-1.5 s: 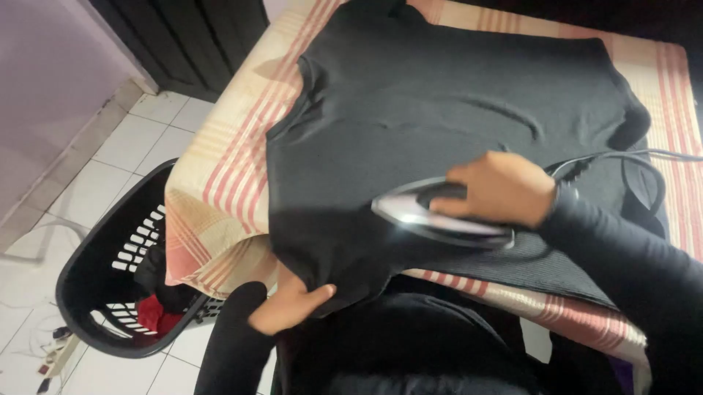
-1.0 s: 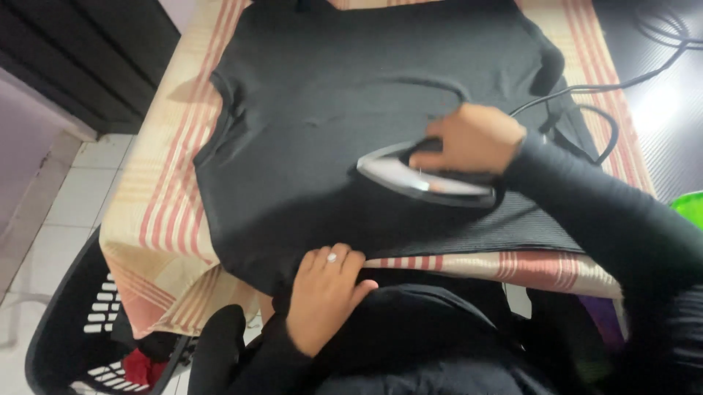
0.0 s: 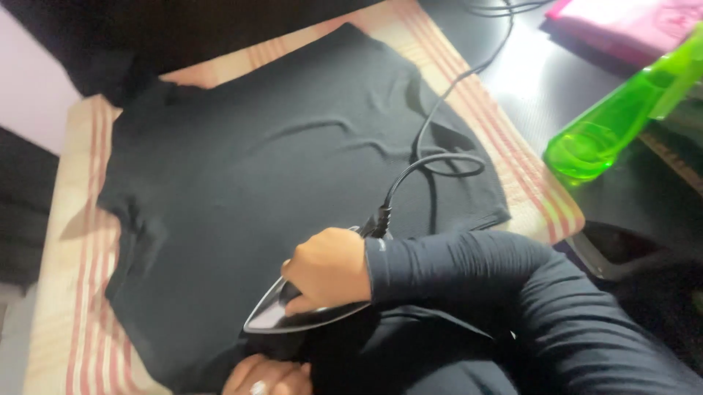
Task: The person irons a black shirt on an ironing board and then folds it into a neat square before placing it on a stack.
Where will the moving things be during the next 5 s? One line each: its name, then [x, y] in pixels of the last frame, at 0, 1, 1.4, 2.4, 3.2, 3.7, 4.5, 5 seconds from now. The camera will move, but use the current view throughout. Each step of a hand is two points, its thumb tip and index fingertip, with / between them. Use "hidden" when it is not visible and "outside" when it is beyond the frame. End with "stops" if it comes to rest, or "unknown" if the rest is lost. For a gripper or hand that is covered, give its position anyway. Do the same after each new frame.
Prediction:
black and silver iron: [305, 303] [351, 218] [421, 137] [434, 162] [406, 208] [285, 177] [230, 101] [169, 138]
left hand: [304, 359]/[303, 378] [246, 221]/[229, 192] [239, 216]/[224, 190] [215, 224]/[198, 203] [153, 251]/[132, 236] [119, 219]/[120, 240] [115, 124]/[101, 142] [93, 126]/[88, 133]
right hand: [287, 310]/[305, 277] [325, 202]/[350, 184] [416, 101]/[423, 113] [411, 150]/[439, 139] [392, 202]/[415, 180] [252, 167]/[281, 147] [198, 84]/[222, 69] [128, 120]/[157, 106]

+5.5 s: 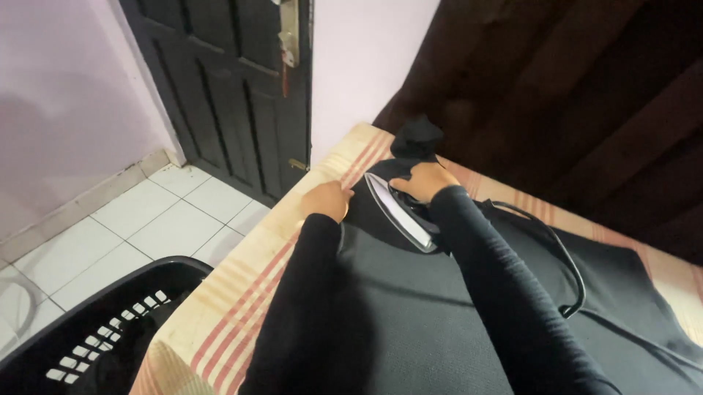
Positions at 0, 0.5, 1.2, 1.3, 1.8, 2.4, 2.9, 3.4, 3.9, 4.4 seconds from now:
black and silver iron: [404, 210] [400, 213] [386, 244] [385, 243] [366, 242] [397, 292] [508, 245] [588, 371] outside outside
left hand: [347, 191]/[337, 193] [340, 197]/[326, 195] [326, 193]/[317, 187] [327, 195]/[316, 187] [295, 175]/[297, 176] [327, 157]/[329, 162] [422, 225]/[413, 205] [425, 230]/[417, 209] [427, 231]/[417, 210] [426, 234]/[411, 212]
right hand: [389, 181]/[415, 182] [382, 182]/[407, 181] [368, 211]/[394, 213] [367, 210]/[393, 215] [345, 214]/[372, 214] [380, 267]/[410, 271] [511, 210]/[537, 219] [603, 340]/[635, 356] [636, 376]/[648, 383] outside

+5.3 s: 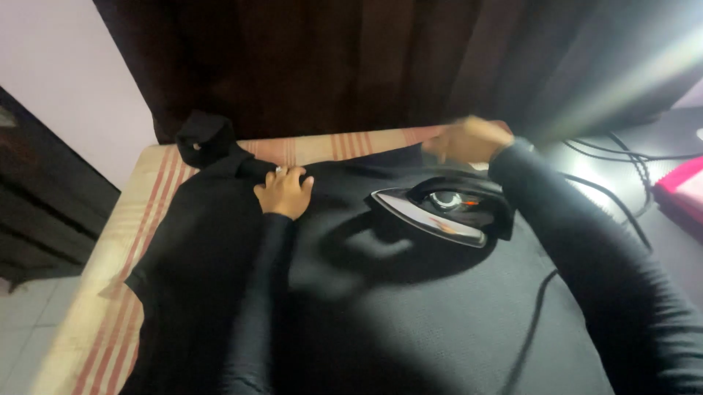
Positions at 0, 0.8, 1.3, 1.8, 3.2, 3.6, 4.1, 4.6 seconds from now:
black and silver iron: [442, 211] [442, 211] [428, 210] [417, 160] [436, 157] [326, 181] [416, 161] [423, 180]
left hand: [312, 178]/[303, 175] [309, 179]/[304, 165] [315, 182]/[311, 172] [304, 175]/[302, 168] [291, 174]/[293, 169] [240, 160]/[242, 155] [246, 160]/[248, 156] [199, 222]/[188, 204]
right hand: [426, 148]/[444, 151] [440, 132]/[438, 136] [405, 184]/[431, 181] [400, 139]/[419, 133] [419, 128]/[437, 123] [303, 153]/[326, 154] [393, 131]/[419, 138] [412, 160]/[423, 150]

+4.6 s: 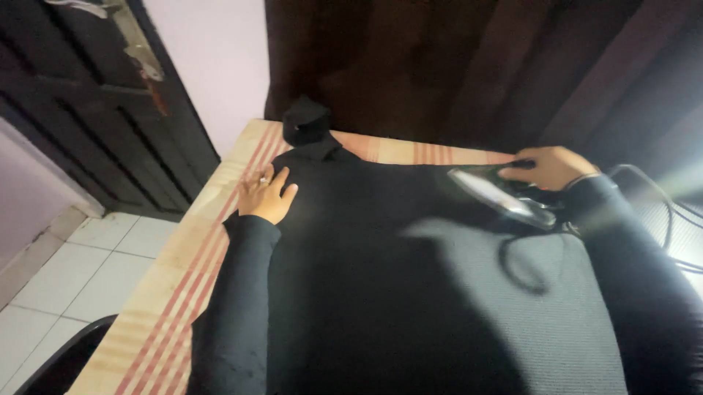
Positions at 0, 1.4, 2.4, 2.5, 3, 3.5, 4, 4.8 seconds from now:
black and silver iron: [505, 195] [430, 255] [301, 272] [338, 279] [579, 276] [384, 325] [354, 269] [511, 306]
left hand: [293, 185]/[286, 168] [218, 251]/[206, 229] [195, 235]/[190, 217] [224, 249]/[222, 223] [261, 285]/[256, 252] [202, 345]/[195, 321] [203, 332]/[185, 332] outside
right hand: [501, 172]/[512, 167] [406, 236]/[434, 235] [251, 258]/[283, 243] [299, 262]/[329, 250] [587, 250]/[610, 259] [358, 326]/[384, 308] [330, 257]/[353, 244] [517, 308]/[539, 298]

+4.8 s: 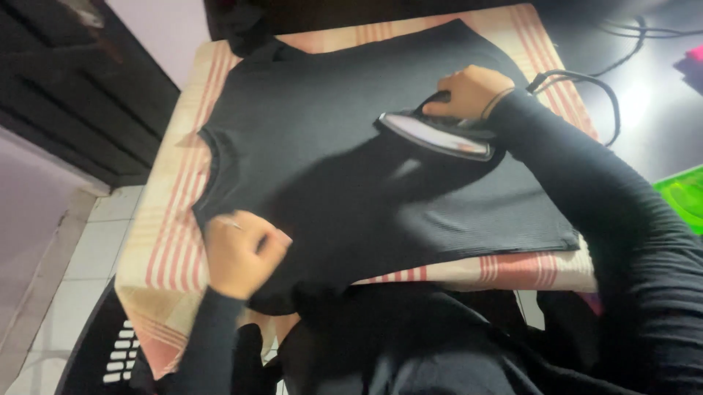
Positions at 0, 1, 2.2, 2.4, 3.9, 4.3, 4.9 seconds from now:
black and silver iron: [442, 131] [491, 199] [607, 45] [600, 57] hidden [599, 49] [599, 49]
black long-sleeved shirt: [368, 165] [368, 165] [381, 169] [389, 169] [375, 123] stops
left hand: [282, 234]/[276, 241] [412, 280]/[418, 234] [297, 310]/[280, 286] [328, 327]/[303, 289] [215, 187]/[202, 203] [191, 209]/[193, 212] [195, 205]/[184, 230]
right hand: [422, 108]/[446, 103] [488, 166]/[522, 165] [622, 57]/[635, 42] [583, 90]/[590, 83] [536, 131]/[547, 125] [553, 136]/[551, 119] [550, 138]/[548, 132]

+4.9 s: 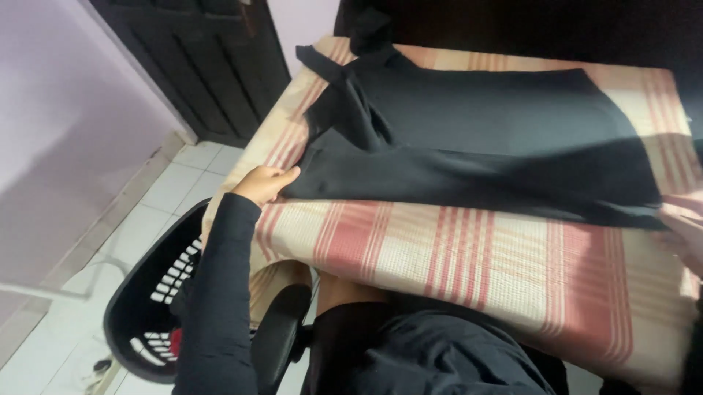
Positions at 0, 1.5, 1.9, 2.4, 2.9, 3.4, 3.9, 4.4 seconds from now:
black long-sleeved shirt: [467, 145] [446, 175] [466, 177] [466, 177] [457, 159] [480, 179] [454, 173] [453, 171]
left hand: [297, 169]/[281, 188] [492, 273]/[499, 231] [293, 210]/[281, 185] [270, 207]/[274, 192] [257, 198]/[268, 193] [271, 201]/[278, 198] [293, 181]/[294, 177] [280, 193]/[285, 191]
right hand: [659, 212]/[657, 206] [616, 217]/[639, 189] [593, 260]/[613, 219] [407, 104]/[411, 103] [318, 43]/[315, 41] [554, 49]/[549, 48] [588, 124]/[586, 118] [616, 221]/[612, 214]

